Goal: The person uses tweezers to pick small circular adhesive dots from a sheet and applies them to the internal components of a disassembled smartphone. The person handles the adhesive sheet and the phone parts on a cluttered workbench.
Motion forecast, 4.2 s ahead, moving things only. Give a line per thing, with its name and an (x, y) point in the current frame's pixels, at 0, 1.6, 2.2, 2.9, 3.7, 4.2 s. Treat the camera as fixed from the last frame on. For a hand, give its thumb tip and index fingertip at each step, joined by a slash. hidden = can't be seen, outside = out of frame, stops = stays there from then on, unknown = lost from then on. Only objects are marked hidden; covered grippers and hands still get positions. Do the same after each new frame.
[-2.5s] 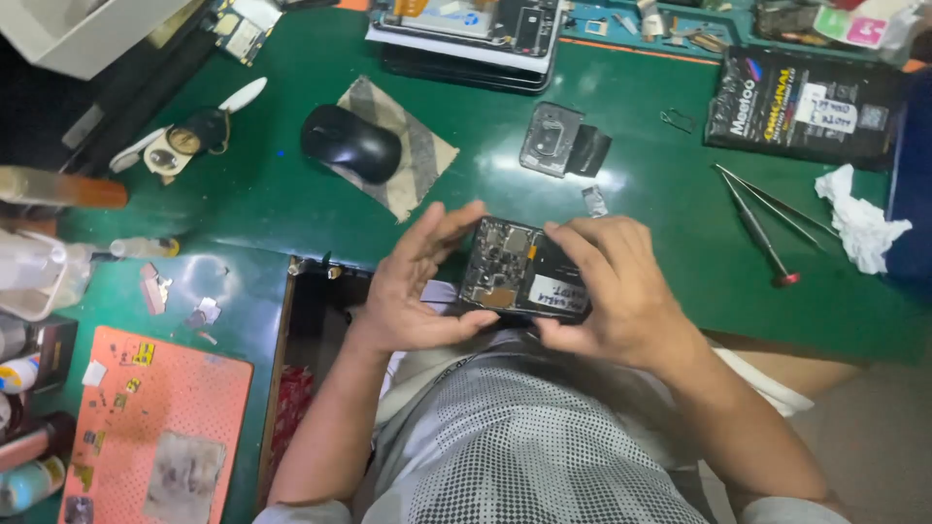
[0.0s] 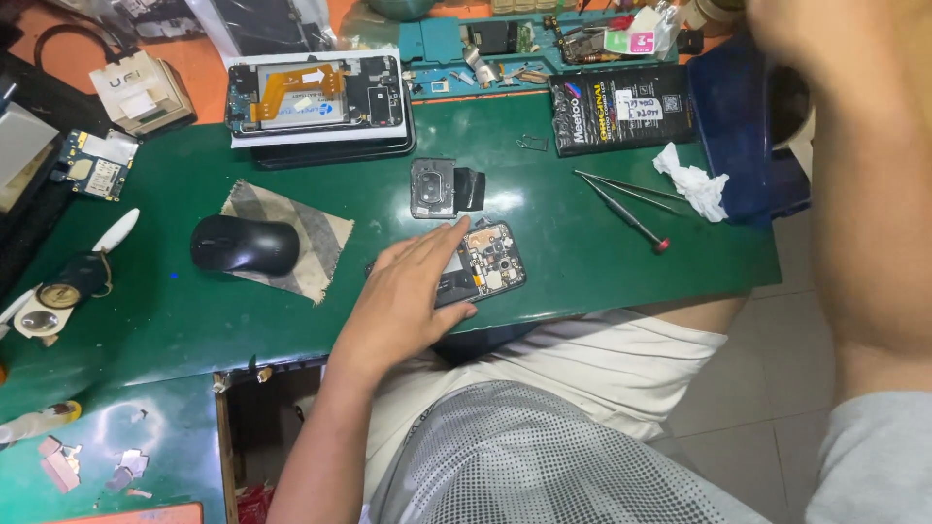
metal tweezers: (635, 191) hidden outside (909, 9) (561, 101) (566, 124)
sheet of round adhesive stickers: hidden outside outside (750, 10) (475, 115) (479, 118)
left hand: (472, 316)/(468, 220) (472, 314)/(467, 219) (473, 314)/(467, 216) (508, 305)/(478, 194) (494, 123)/(486, 141) (503, 132)/(492, 114)
right hand: outside/(762, 9) outside outside outside (535, 117)/(534, 95) (527, 124)/(527, 100)

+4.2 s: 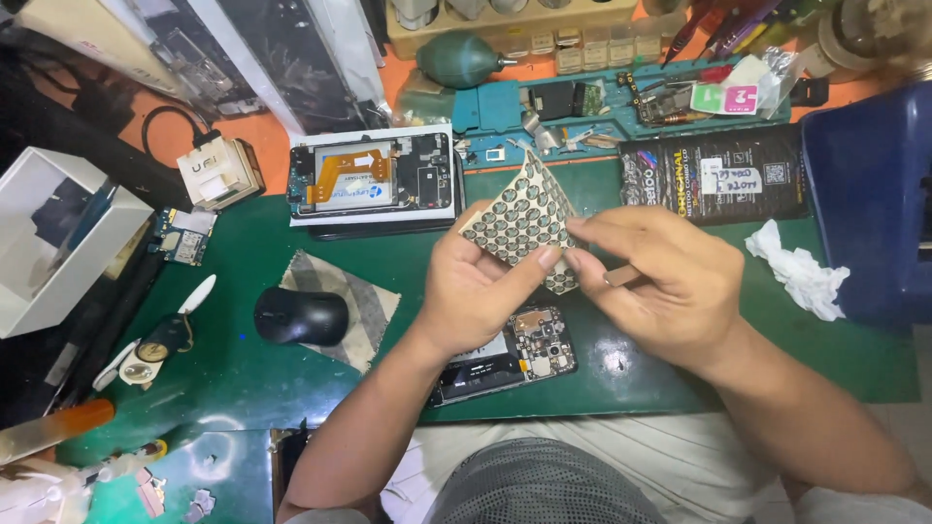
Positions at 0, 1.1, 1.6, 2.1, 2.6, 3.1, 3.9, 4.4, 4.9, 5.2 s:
metal tweezers: (617, 277) (633, 257) (633, 260) (633, 260) (633, 260) (650, 249) (649, 311) (647, 320) stops
sheet of round adhesive stickers: (527, 224) (533, 243) (535, 247) (534, 247) (533, 247) (530, 244) (511, 228) stops
left hand: (550, 251)/(540, 228) (559, 264)/(536, 230) (559, 266)/(535, 224) (561, 267)/(544, 237) (559, 268)/(541, 245) (559, 268)/(506, 275) (524, 247)/(517, 204) (522, 245)/(519, 219) stops
right hand: (576, 255)/(577, 229) (577, 253)/(573, 252) (579, 258)/(577, 251) (578, 258)/(576, 249) (579, 260)/(578, 250) (597, 243)/(584, 243) (604, 310)/(612, 276) (597, 301)/(593, 282) stops

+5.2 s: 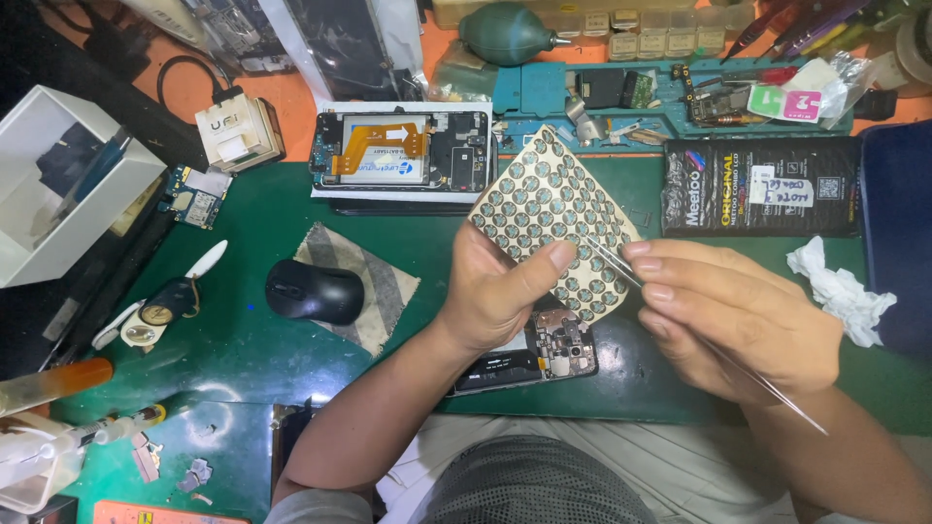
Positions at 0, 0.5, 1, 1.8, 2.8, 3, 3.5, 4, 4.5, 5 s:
left hand: (570, 245)/(570, 206) (571, 248)/(566, 197) (572, 250)/(567, 203) (571, 251)/(563, 199) (576, 259)/(566, 220) (576, 257)/(569, 223) stops

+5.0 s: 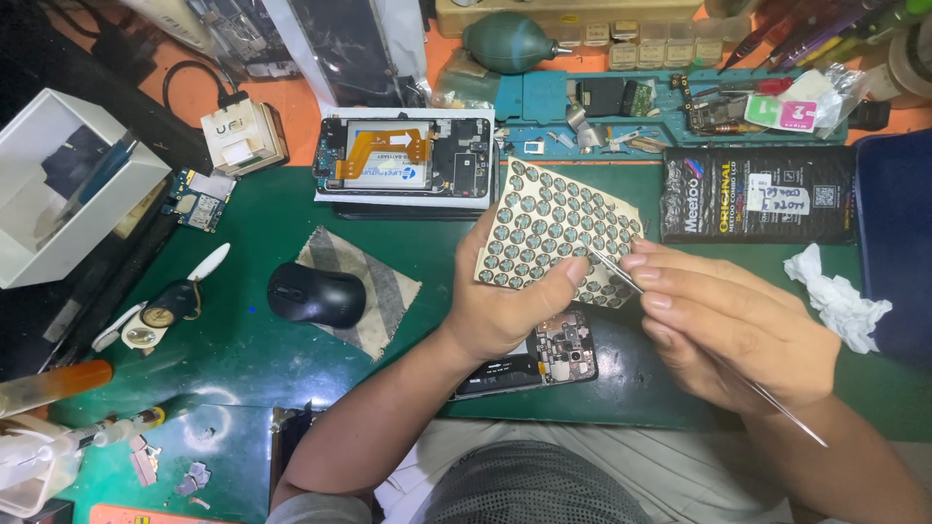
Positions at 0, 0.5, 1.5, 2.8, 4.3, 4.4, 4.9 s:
metal tweezers: (708, 349) (717, 342) (689, 355) (697, 358) stops

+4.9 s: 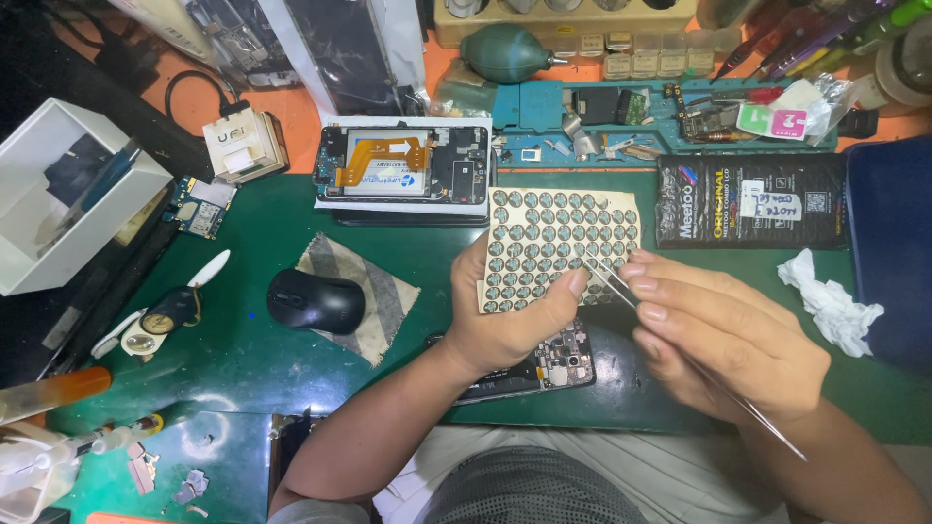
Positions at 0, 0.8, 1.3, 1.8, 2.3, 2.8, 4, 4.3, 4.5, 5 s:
metal tweezers: (693, 360) (704, 350) (697, 350) (680, 349) (709, 323) (697, 348) (682, 348) (676, 352) stops
sheet of round adhesive stickers: (561, 247) (563, 247) (559, 233) (567, 226) (564, 253) (556, 256) (550, 260) stops
left hand: (581, 276)/(576, 253) (582, 277)/(576, 254) (577, 270)/(548, 242) (559, 254)/(557, 229) (571, 266)/(564, 244) (568, 264)/(567, 229) (559, 258)/(537, 235) (558, 258)/(531, 218) (558, 259)/(534, 218) (559, 260)/(537, 225)
right hand: (639, 330)/(641, 310) (655, 324)/(648, 306) (645, 324)/(645, 307) (635, 335)/(635, 311) (698, 341)/(682, 297) (678, 351)/(666, 323) (651, 353)/(636, 317) (642, 349)/(631, 324) stops

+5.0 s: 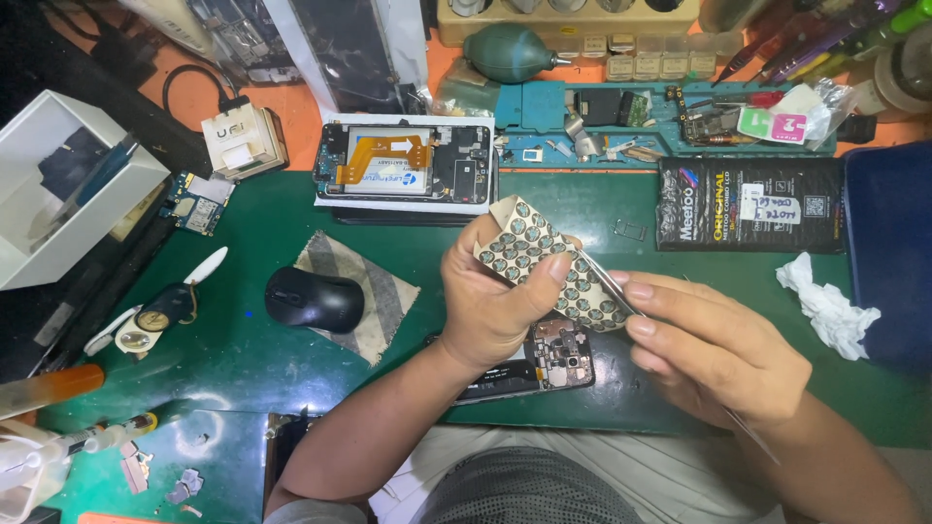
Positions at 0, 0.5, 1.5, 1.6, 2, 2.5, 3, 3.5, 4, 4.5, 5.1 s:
metal tweezers: (680, 358) (680, 359) (715, 319) (721, 319) (715, 302) (718, 278) (653, 331) (671, 357) (747, 332) (749, 354) (783, 365)
sheet of round adhesive stickers: (553, 262) (553, 263) (591, 240) (591, 243) (585, 270) (607, 273) (625, 265) (628, 234) (617, 285) (609, 271) (670, 236)
left hand: (562, 262)/(540, 226) (562, 264)/(538, 225) (597, 257)/(592, 234) (598, 255)/(589, 235) (583, 250)/(567, 200) (591, 263)/(599, 203) (583, 245)/(566, 179) (583, 263)/(563, 174) (596, 280)/(582, 260) (575, 270)/(589, 238) (581, 253)/(560, 234)
right hand: (645, 354)/(635, 328) (643, 351)/(635, 326) (662, 259)/(659, 247) (668, 259)/(654, 249) (663, 250)/(656, 248) (652, 245)/(634, 224) (634, 250)/(629, 234) (641, 300)/(627, 241) (638, 278)/(649, 264) (656, 269)/(681, 255) (771, 321)/(802, 253)

